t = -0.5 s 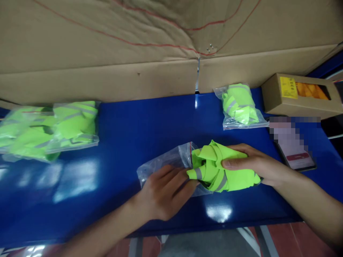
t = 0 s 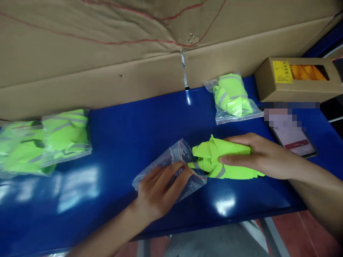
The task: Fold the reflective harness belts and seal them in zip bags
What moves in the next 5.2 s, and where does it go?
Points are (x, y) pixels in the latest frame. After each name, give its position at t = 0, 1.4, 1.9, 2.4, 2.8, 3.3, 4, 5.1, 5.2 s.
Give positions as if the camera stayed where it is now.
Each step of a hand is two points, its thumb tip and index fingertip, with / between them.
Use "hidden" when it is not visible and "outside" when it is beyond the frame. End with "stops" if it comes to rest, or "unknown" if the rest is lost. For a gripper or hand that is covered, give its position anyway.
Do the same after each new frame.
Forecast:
neon green reflective harness belt: (226, 158) (207, 174) (211, 162) (206, 153) (206, 155) (199, 156) (190, 153) (190, 181) (190, 181)
clear zip bag: (170, 173) (165, 195) (152, 146) (160, 147) (161, 144) (149, 144) (150, 160) (160, 174) (160, 176)
left hand: (184, 175)/(189, 172) (184, 177)/(185, 164) (178, 181)/(182, 185) (190, 169)/(181, 151) (180, 161)/(181, 162) (181, 167)/(181, 167) (190, 173)/(187, 172) (200, 199)/(192, 163) (204, 202)/(193, 164)
right hand: (219, 162)/(219, 163) (209, 186)/(194, 163) (223, 174)/(201, 168) (216, 159)/(198, 156) (216, 161)/(197, 160) (211, 160)/(191, 160) (205, 158)/(191, 152) (202, 182)/(185, 170) (201, 181)/(186, 170)

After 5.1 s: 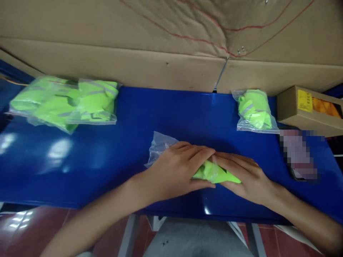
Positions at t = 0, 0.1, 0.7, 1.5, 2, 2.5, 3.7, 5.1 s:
neon green reflective harness belt: (210, 170) (211, 169) (212, 169) (217, 167) (215, 164) (212, 163) (210, 142) (210, 137)
clear zip bag: (183, 157) (184, 159) (180, 165) (193, 166) (195, 166) (193, 163) (197, 137) (202, 134)
left hand: (218, 187)/(216, 155) (221, 190)/(217, 155) (208, 190)/(218, 155) (217, 179)/(226, 155) (224, 179)/(226, 153) (225, 185)/(219, 148) (220, 168)/(210, 164) (210, 163)/(209, 168)
right hand: (220, 174)/(209, 159) (219, 173)/(209, 159) (212, 170)/(206, 163) (219, 165)/(222, 158) (219, 161)/(224, 153) (225, 181)/(215, 145) (220, 157)/(220, 136) (218, 153)/(225, 137)

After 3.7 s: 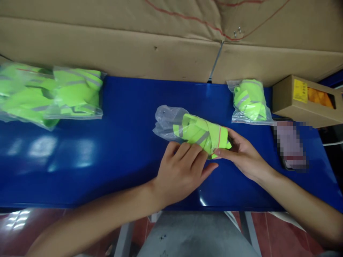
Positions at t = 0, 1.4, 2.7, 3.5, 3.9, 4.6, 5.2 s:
neon green reflective harness belt: (204, 136) (204, 131) (187, 150) (183, 151) (183, 155) (192, 151) (193, 153)
clear zip bag: (190, 130) (196, 127) (183, 150) (188, 155) (191, 159) (198, 152) (197, 154)
left hand: (213, 162)/(204, 158) (204, 157)/(203, 162) (214, 166)/(216, 139) (219, 178)/(223, 152) (222, 183)/(226, 157) (204, 168)/(204, 138) (208, 168)/(208, 140)
right hand: (213, 150)/(214, 129) (212, 147)/(220, 130) (208, 167)/(205, 140) (212, 170)/(214, 139) (209, 171)/(211, 152) (222, 153)/(218, 140) (214, 163)/(221, 153)

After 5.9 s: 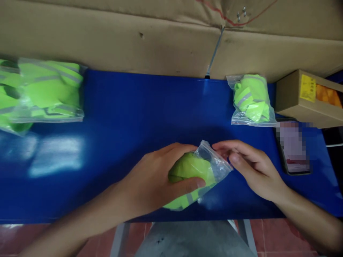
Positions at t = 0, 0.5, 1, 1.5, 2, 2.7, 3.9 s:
neon green reflective harness belt: (188, 180) (190, 206) (190, 207) (192, 213) (192, 217) (192, 211) (191, 203)
clear zip bag: (194, 177) (190, 203) (192, 205) (194, 211) (194, 216) (194, 209) (192, 200)
left hand: (203, 178)/(198, 152) (206, 189)/(200, 172) (202, 171)/(204, 177) (206, 180)/(214, 182) (210, 187)/(212, 190) (204, 174)/(203, 180) (198, 163)/(195, 171)
right hand: (224, 159)/(213, 148) (223, 190)/(215, 172) (217, 178)/(214, 171) (217, 180)/(213, 180) (212, 179)/(211, 180) (214, 187)/(214, 183) (218, 178)/(214, 172)

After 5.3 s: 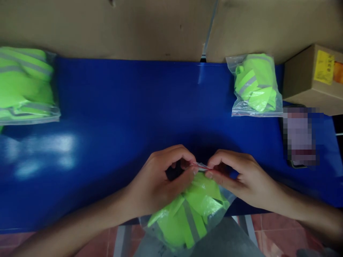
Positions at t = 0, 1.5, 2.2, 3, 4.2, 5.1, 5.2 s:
neon green reflective harness belt: (189, 210) (187, 205) (183, 199) (184, 199) (184, 202) (187, 208) (194, 202)
clear zip bag: (189, 207) (187, 202) (184, 195) (185, 196) (185, 200) (189, 204) (195, 199)
left hand: (196, 167)/(196, 172) (193, 167)/(193, 171) (182, 160)/(179, 166) (190, 162)/(189, 165) (194, 164)/(191, 168) (197, 168)/(196, 172) (195, 164)/(194, 168)
right hand: (207, 174)/(210, 175) (209, 174)/(215, 178) (226, 164)/(225, 164) (218, 161)/(221, 163) (217, 166)/(218, 167) (218, 175)/(219, 177) (223, 172)/(223, 172)

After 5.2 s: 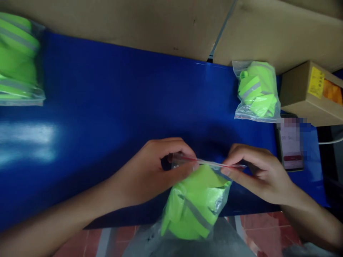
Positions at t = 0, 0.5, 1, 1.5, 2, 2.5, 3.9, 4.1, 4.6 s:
neon green reflective harness belt: (196, 202) (201, 199) (192, 209) (199, 200) (195, 199) (194, 190) (189, 165) (192, 165) (180, 179)
clear zip bag: (197, 198) (201, 196) (193, 205) (200, 197) (197, 196) (195, 185) (191, 161) (193, 162) (180, 174)
left hand: (199, 163)/(196, 168) (196, 161)/(193, 170) (200, 167)/(199, 173) (199, 165)/(196, 166) (182, 160)/(183, 165) (180, 145)/(178, 149) (184, 133)/(173, 134) (182, 130)/(171, 134) (192, 147)/(184, 142)
right hand: (225, 172)/(226, 172) (222, 164)/(223, 163) (213, 173)/(213, 171) (216, 167)/(215, 169) (228, 163)/(225, 161) (226, 153)/(222, 149) (223, 140)/(212, 140) (224, 136)/(212, 135) (211, 137)/(202, 132)

